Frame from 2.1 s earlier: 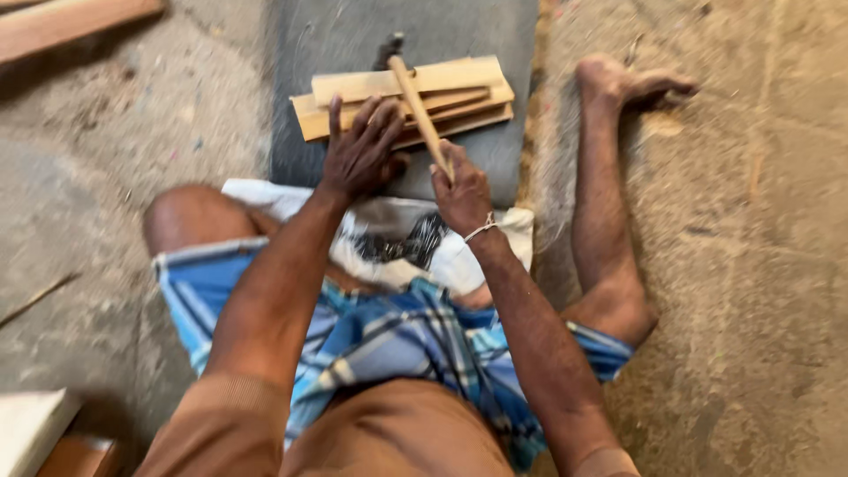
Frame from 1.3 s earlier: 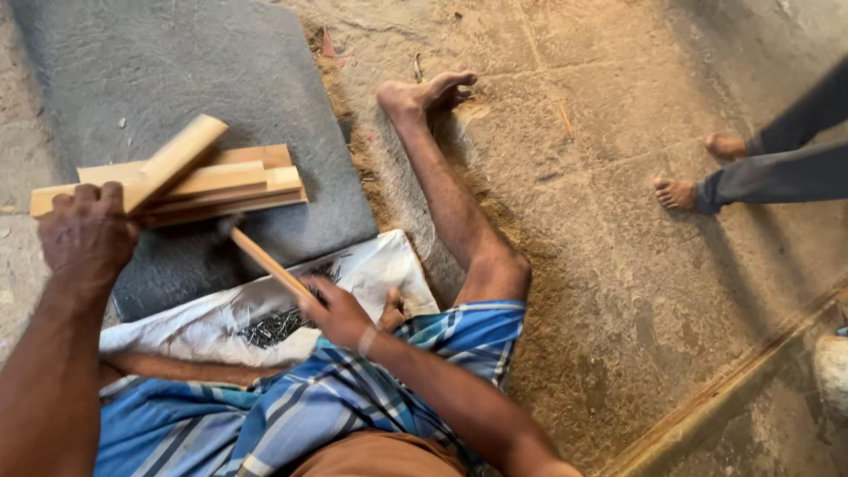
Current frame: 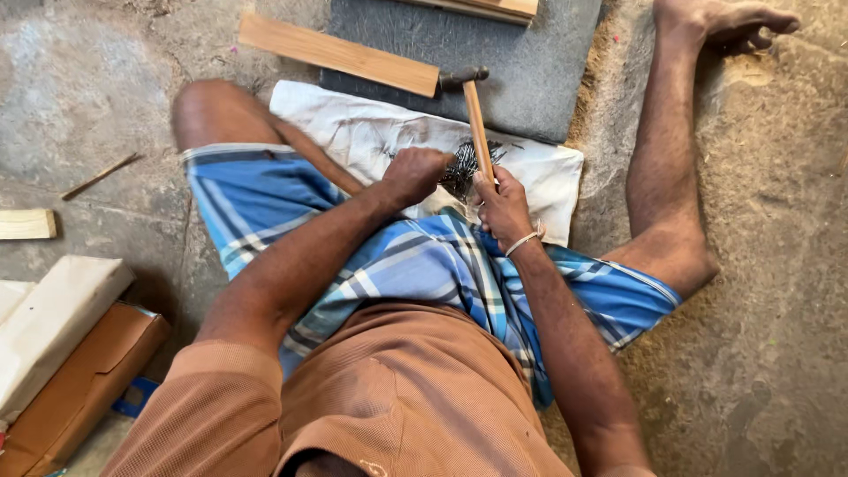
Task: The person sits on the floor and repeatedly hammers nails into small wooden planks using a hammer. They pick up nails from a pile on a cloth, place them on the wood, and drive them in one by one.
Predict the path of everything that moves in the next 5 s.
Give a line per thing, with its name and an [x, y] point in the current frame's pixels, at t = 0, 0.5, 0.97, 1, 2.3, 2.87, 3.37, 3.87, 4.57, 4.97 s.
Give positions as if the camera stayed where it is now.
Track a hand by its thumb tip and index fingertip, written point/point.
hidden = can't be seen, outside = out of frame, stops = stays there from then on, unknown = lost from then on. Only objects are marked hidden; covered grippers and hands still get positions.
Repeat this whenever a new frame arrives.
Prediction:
hammer with wooden handle: [477, 129] [473, 145] [489, 138] [491, 136] [461, 80] [477, 87] [518, 128] [491, 131] [489, 132] [470, 134]
wooden plank: [339, 56] [339, 56] [339, 56] [339, 56] [320, 36] [313, 42] [351, 28] hidden hidden hidden
left hand: [439, 176]/[444, 175] [438, 184]/[441, 181] [423, 165]/[436, 148] [420, 158]/[431, 140] [425, 62]/[415, 26] [421, 84]/[413, 28] [316, 17]/outside [424, 152]/[427, 136] [425, 176]/[426, 178] [437, 193]/[430, 162]
right hand: [478, 179]/[474, 179] [478, 199]/[475, 197] [489, 184]/[483, 187] [490, 185]/[483, 187] [471, 145]/[488, 130] [484, 155]/[496, 150] [506, 176]/[506, 190] [485, 183]/[485, 196] [483, 178]/[486, 193] [468, 182]/[471, 193]

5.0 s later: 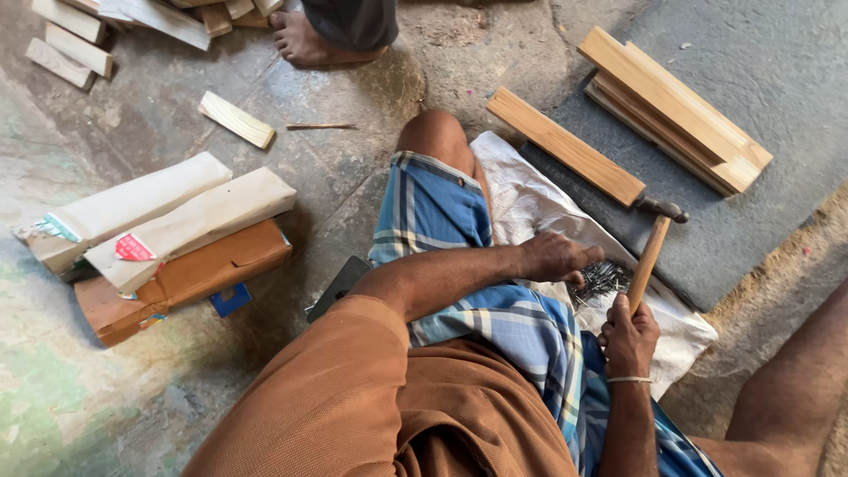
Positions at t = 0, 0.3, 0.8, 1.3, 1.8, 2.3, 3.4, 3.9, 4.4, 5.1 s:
hammer with wooden handle: [649, 257] [671, 269] [681, 267] [681, 267] [681, 268] [658, 271] [676, 286] [674, 272] [685, 246] [668, 242]
wooden plank: [566, 147] [566, 147] [554, 144] [550, 146] [567, 149] [568, 154] [580, 160] [569, 154] [577, 153] [575, 149]
left hand: [579, 286]/[590, 257] [575, 264]/[594, 257] [646, 183]/[663, 176] [637, 190]/[637, 192] [646, 193]/[649, 195] [683, 242]/[706, 228] [631, 206]/[643, 193] [641, 201]/[657, 187] [635, 203]/[655, 187] [620, 194]/[659, 167]
right hand: [620, 295]/[615, 306] [638, 303]/[633, 315] [644, 303]/[633, 299] [643, 302]/[634, 315] [645, 309]/[631, 320] [623, 303]/[612, 312] [630, 306]/[629, 317] [638, 309]/[625, 310] [653, 299]/[670, 302] [644, 306]/[655, 308]

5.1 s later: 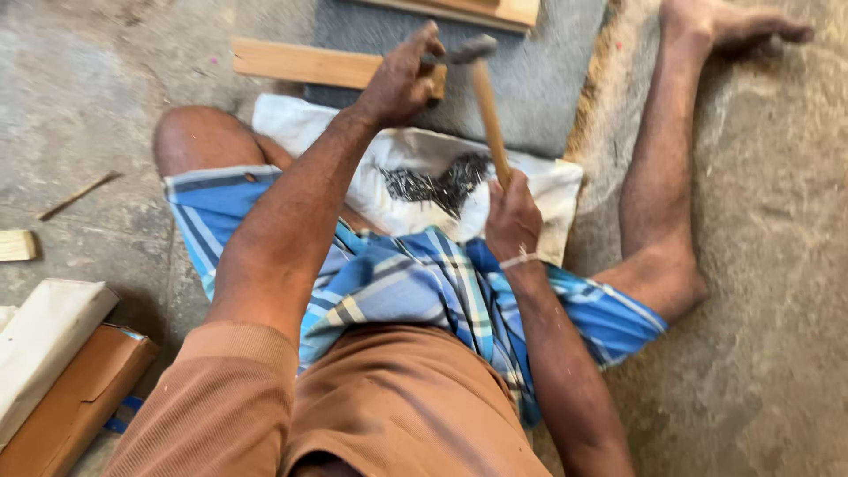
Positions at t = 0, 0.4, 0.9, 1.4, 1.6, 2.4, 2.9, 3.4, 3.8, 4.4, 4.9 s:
hammer with wooden handle: [488, 111] [551, 144] [543, 137] [523, 140] [496, 141] [502, 146] [505, 142] [482, 126] [511, 133] [533, 141] [505, 147]
wooden plank: [338, 68] outside hidden hidden hidden hidden hidden hidden hidden hidden hidden
wooden plank: outside outside outside [354, 76] [354, 76] [354, 76] [351, 74] [359, 66] [367, 72] [359, 31] hidden
wooden plank: hidden hidden hidden outside outside outside outside outside outside outside [383, 73]
left hand: [424, 85]/[440, 36] [262, 13]/outside outside [410, 121]/[406, 117] [449, 182]/[449, 176] [429, 120]/[434, 112] [443, 82]/[447, 63] [449, 85]/[453, 64] [425, 76]/[436, 30] outside [394, 110]/[388, 82]
right hand: [499, 186]/[509, 181] [527, 195]/[525, 206] [522, 188]/[520, 201] [507, 190]/[509, 203] [488, 191]/[490, 206] [490, 193]/[489, 204] [491, 188]/[491, 204] [494, 184]/[510, 185] [504, 188]/[515, 178] [517, 186]/[515, 201] [494, 193]/[492, 205]

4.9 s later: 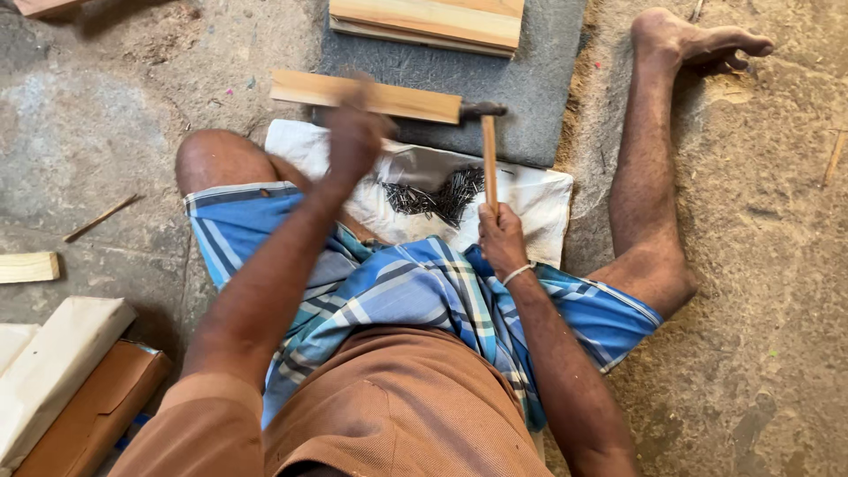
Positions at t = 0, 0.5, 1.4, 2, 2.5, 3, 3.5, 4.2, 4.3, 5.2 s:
hammer with wooden handle: [489, 159] [501, 153] [499, 143] [542, 128] [513, 139] [525, 144] [525, 147] [498, 156] [499, 156] [489, 127]
wooden plank: [367, 97] [349, 97] [346, 99] [343, 90] [337, 93] hidden hidden hidden hidden hidden
pale wooden plank: [424, 19] [424, 19] [424, 19] [424, 19] [424, 19] [424, 12] [388, 92] [352, 92] [352, 92] [344, 88]
left hand: [380, 131]/[372, 105] [423, 195]/[433, 188] [439, 96]/[447, 80] [425, 96]/[430, 61] [377, 109]/[394, 90] [378, 27]/outside [361, 110]/[372, 100] [424, 165]/[434, 167] [418, 125]/[428, 124] [446, 103]/[446, 81]
right hand: [482, 203]/[481, 215] [489, 201]/[490, 212] [491, 192]/[492, 203] [515, 200]/[525, 192] [510, 198]/[511, 202] [513, 194]/[505, 203] [503, 195]/[504, 206] [486, 203]/[488, 214] [486, 205]/[489, 215] [491, 192]/[506, 184]

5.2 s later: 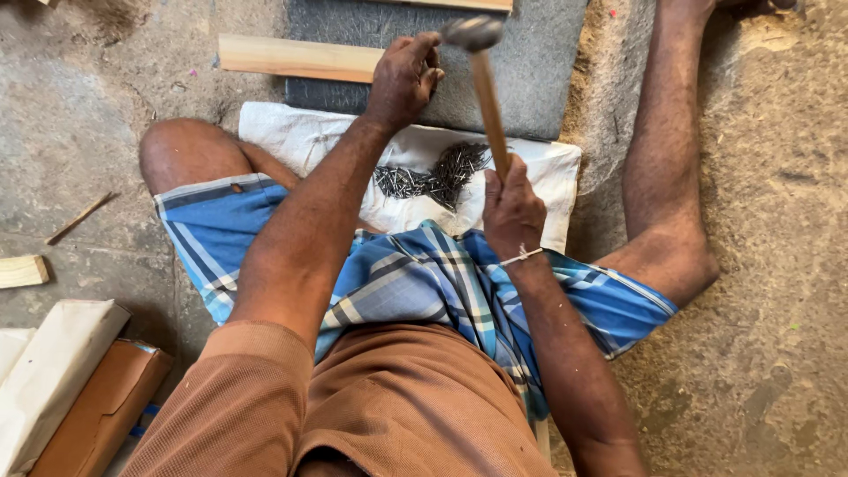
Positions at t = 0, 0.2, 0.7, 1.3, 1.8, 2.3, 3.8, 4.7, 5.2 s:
hammer with wooden handle: [488, 99] [483, 103] [490, 94] [519, 120] [486, 130] [503, 129] [515, 97] [534, 116] [535, 112]
pale wooden plank: [325, 61] [323, 59] [328, 59] [356, 61] [322, 69] [322, 69] [317, 61] hidden hidden
wooden plank with tapered end: outside outside outside outside outside outside outside outside [396, 50]
left hand: [441, 71]/[439, 46] [440, 69]/[439, 40] [434, 69]/[436, 25] [271, 27]/[242, 14] [428, 180]/[437, 181] [426, 164]/[423, 153] [412, 52]/[422, 29] outside [381, 80]/[377, 62]
right hand: [491, 174]/[508, 163] [489, 171]/[503, 166] [496, 165]/[508, 159] [502, 172]/[502, 186] [480, 183]/[481, 197] [483, 180]/[486, 190] [507, 175]/[520, 161] [520, 169]/[509, 178] [521, 166]/[513, 177]

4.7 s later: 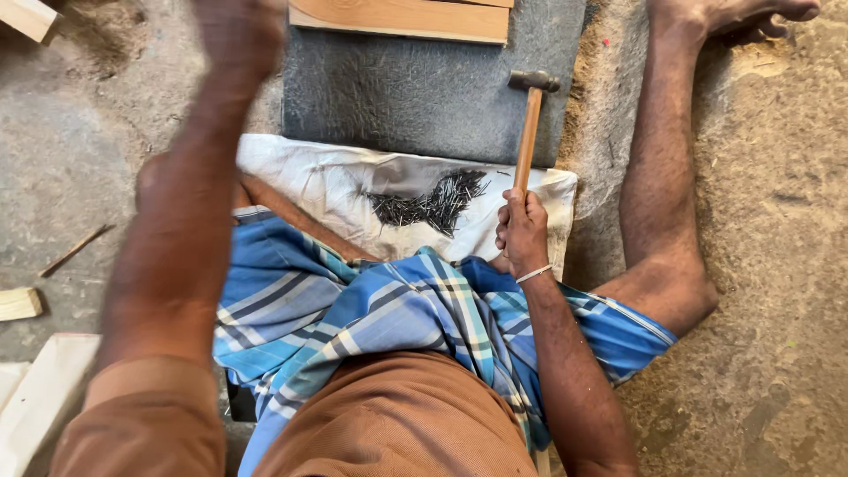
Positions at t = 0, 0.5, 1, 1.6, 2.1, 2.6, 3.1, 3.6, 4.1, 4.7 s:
hammer with wooden handle: [527, 138] [528, 134] [476, 143] [491, 149] [493, 148] [492, 132] [484, 135] [470, 120] [515, 143] [472, 152]
wooden plank with tapered end: [398, 17] [391, 78] [325, 95] [325, 95] [325, 95] [322, 90] [315, 91] [318, 93] [327, 59] hidden
left hand: [259, 1]/outside [374, 101]/[370, 84] [439, 201]/[442, 195] [428, 182]/[424, 178] [405, 103]/[413, 88] [422, 80]/[428, 56] [417, 81]/[425, 60] [423, 104]/[422, 54] [264, 26]/[224, 3] [430, 207]/[431, 203]
right hand: [514, 190]/[503, 198] [514, 187]/[507, 197] [475, 201]/[475, 213] [478, 202]/[480, 213] [477, 199]/[479, 210] [484, 188]/[485, 203] [489, 196]/[501, 199] [479, 187]/[492, 182] [491, 194]/[493, 200] [464, 207]/[467, 214]

